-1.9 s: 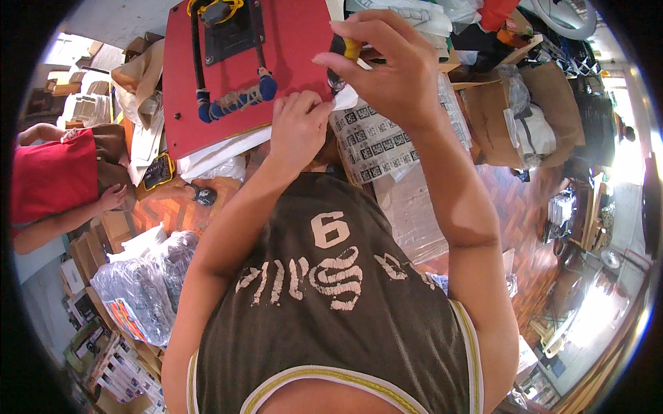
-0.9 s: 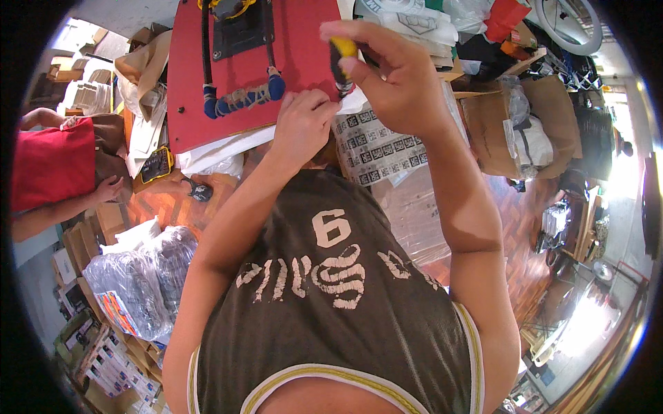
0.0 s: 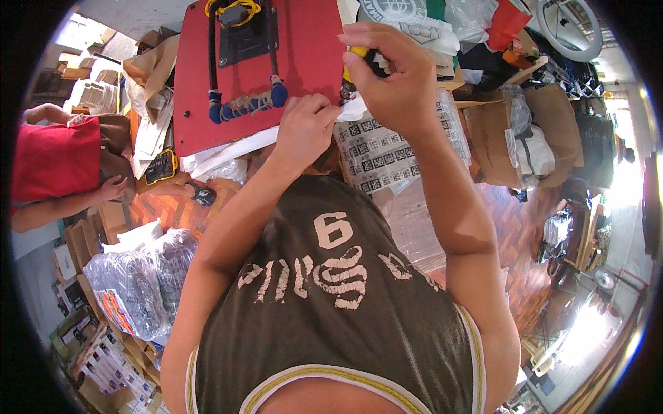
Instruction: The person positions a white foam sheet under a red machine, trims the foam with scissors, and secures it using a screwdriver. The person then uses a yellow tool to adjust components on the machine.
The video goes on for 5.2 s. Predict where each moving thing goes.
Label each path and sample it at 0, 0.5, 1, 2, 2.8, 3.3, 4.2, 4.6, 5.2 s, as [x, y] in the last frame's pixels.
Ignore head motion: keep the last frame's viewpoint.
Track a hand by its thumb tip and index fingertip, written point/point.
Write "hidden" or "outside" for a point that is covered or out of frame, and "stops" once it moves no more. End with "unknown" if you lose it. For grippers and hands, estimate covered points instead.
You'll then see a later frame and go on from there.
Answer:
yellow and black screwdriver: [353, 62] [352, 57] [348, 59] [349, 60] [352, 56] [457, 62] [371, 61] [371, 60] [344, 61]
left hand: [333, 117]/[337, 112] [331, 116]/[335, 106] [355, 88]/[347, 51] [353, 87]/[348, 53] [339, 106]/[336, 98] [346, 106]/[338, 101] [332, 102]/[338, 93] [336, 105]/[340, 89] [350, 86]/[347, 54]
right hand: [341, 59]/[343, 37] [353, 61]/[346, 33] [344, 57]/[348, 30] [348, 58]/[345, 32] [343, 62]/[369, 30] [462, 57]/[491, 47] [371, 57]/[393, 40] [366, 59]/[389, 43] [356, 62]/[359, 37]

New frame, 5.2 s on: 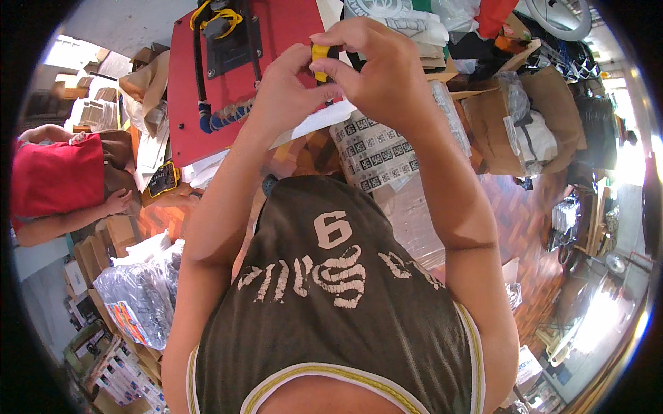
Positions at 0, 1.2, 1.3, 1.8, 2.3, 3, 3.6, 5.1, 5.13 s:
yellow and black screwdriver: [321, 60] [324, 56] [323, 62] [332, 51] [340, 49] [413, 34] [398, 85] [403, 21] [394, 6]
left hand: [332, 85]/[326, 53] [338, 93]/[327, 64] [339, 94]/[329, 66] [327, 103]/[317, 92] [333, 93]/[321, 87] [315, 82]/[306, 76] [311, 56]/[310, 51] [168, 114]/[169, 107] [159, 126]/[160, 119]
right hand: [330, 60]/[329, 35] [315, 68]/[314, 27] [310, 77]/[308, 33] [321, 65]/[323, 34] [331, 48]/[327, 24] [431, 15]/[434, 1] [400, 66]/[400, 52] [406, 9]/outside outside

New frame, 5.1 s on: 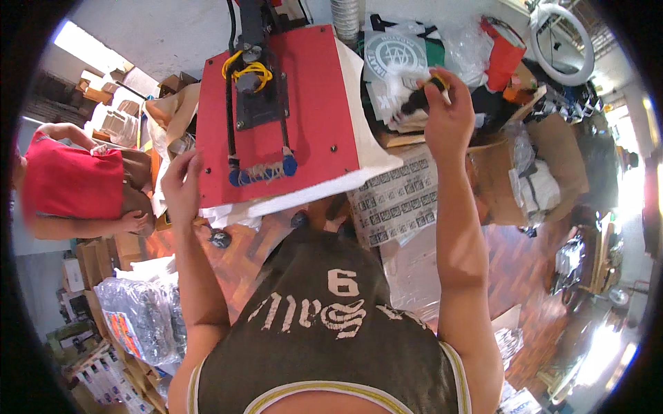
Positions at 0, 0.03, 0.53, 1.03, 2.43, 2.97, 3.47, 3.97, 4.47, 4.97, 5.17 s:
yellow and black screwdriver: [421, 96] [414, 81] outside outside outside [311, 0] outside outside outside outside outside
left hand: [199, 158]/[200, 151] [189, 167]/[190, 160] [217, 272]/[219, 271] [251, 286]/[251, 282] [321, 4]/outside [327, 5]/outside [331, 7]/[324, 1] [329, 8]/[323, 3] [324, 35]/[312, 34] [326, 35]/[317, 32] [322, 36]/[311, 33]
right hand: [425, 85]/[434, 73] [418, 68]/[426, 57] outside outside outside outside outside outside outside outside outside

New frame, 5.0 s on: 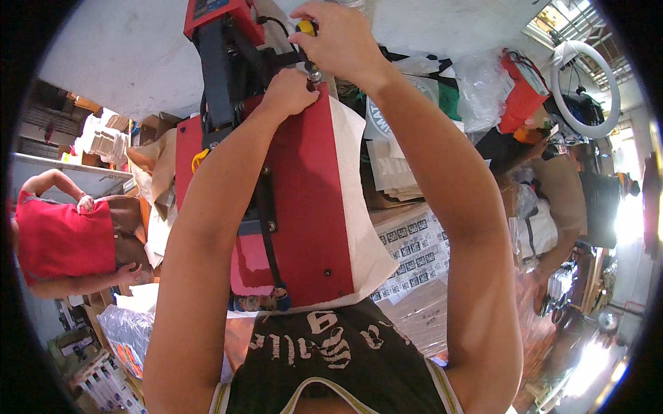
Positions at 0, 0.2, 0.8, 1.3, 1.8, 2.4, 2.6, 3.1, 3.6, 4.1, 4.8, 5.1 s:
yellow and black screwdriver: [308, 43] [304, 47] [305, 47] [317, 51] [307, 41] [302, 48] [298, 49] [299, 48] [330, 43] [288, 34] [355, 308] [394, 336]
left hand: [317, 94]/[305, 86] [312, 94]/[298, 87] [313, 92]/[300, 85] [316, 93]/[304, 87] [316, 91]/[301, 86] [308, 85]/[298, 81] [305, 95]/[293, 91] [303, 104]/[297, 100] [295, 94]/[298, 82] [130, 169]/[131, 157] [187, 270]/[189, 264] [185, 268]/[186, 265]
right hand: [281, 42]/[295, 25] [281, 41]/[293, 26] [282, 32]/[296, 17] [292, 29]/[303, 10] [287, 22]/[303, 20] [291, 15]/[295, 8] [287, 22]/[288, 18] [288, 29]/[292, 23] [327, 6]/outside [284, 1]/outside [348, 239]/[354, 226] [382, 297]/[388, 289]

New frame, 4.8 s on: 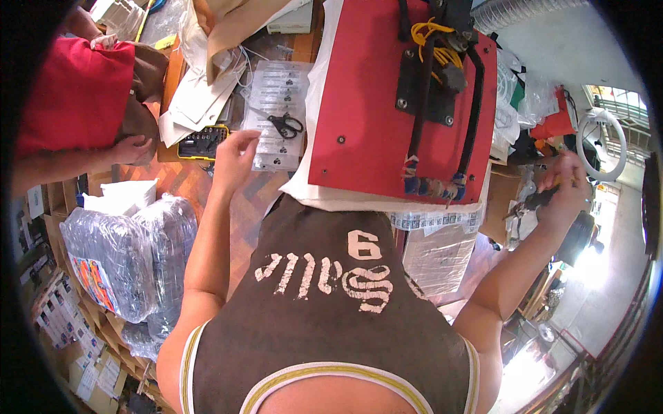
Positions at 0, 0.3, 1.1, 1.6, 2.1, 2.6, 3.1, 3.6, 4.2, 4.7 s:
yellow and black screwdriver: [539, 199] [509, 240] [496, 197] [495, 199] [502, 265] [390, 65] [384, 96] [384, 112] stops
black-handled scissors: [280, 123] [280, 123] [280, 123] [280, 123] [280, 123] [284, 125] [277, 116] [312, 224] [395, 258] [389, 247]
white foam sheet: [363, 201] [363, 201] [382, 172] [380, 171] [343, 182] [343, 182] [343, 182] [343, 182] [359, 193] [362, 179]
left hand: [257, 143]/[259, 136] [278, 134]/[279, 131] [270, 164]/[271, 162] [290, 153]/[285, 153] [237, 161]/[235, 160] [271, 120]/[274, 113] [258, 122]/[264, 113] [275, 203]/[289, 204] [311, 195]/[313, 187] [318, 164]/[315, 158]
right hand: [562, 155]/[557, 150] [506, 207]/[510, 202] [479, 195]/[484, 194] [481, 191]/[483, 191] [526, 239]/[529, 228] [395, 95]/[414, 92] [381, 122]/[387, 113] [313, 251]/[317, 222] [405, 287]/[407, 268] [401, 265]/[404, 257]

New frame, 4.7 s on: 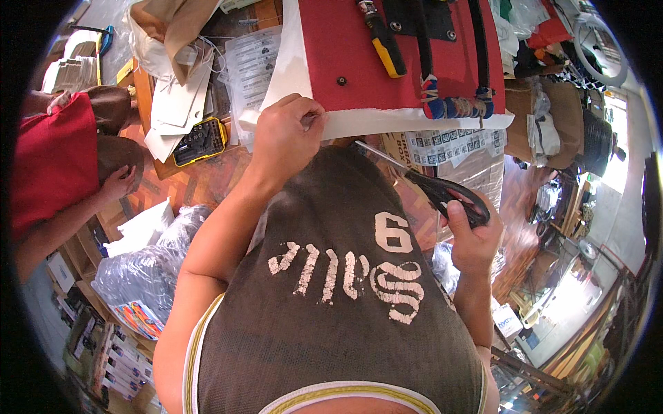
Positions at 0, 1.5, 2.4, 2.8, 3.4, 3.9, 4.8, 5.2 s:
black-handled scissors: [430, 186] [414, 177] [388, 151] [392, 153] [374, 143] [365, 147] [372, 176] [376, 190]
white foam sheet: [375, 122] [372, 127] [371, 136] [369, 133] [383, 132] [387, 136] [383, 137] [382, 134]
left hand: [324, 116]/[318, 111] [334, 135]/[329, 112] [319, 104]/[316, 95] [326, 118]/[322, 114] [325, 118]/[323, 115] [331, 134]/[329, 128] [327, 139]/[330, 133] [327, 141]/[332, 135]
right hand: [450, 203]/[449, 194] [397, 176]/[392, 167] [368, 149]/[373, 146] [371, 152]/[378, 148] [355, 143]/[364, 141] [347, 141]/[352, 141] [353, 165]/[360, 150] [347, 176]/[356, 156]

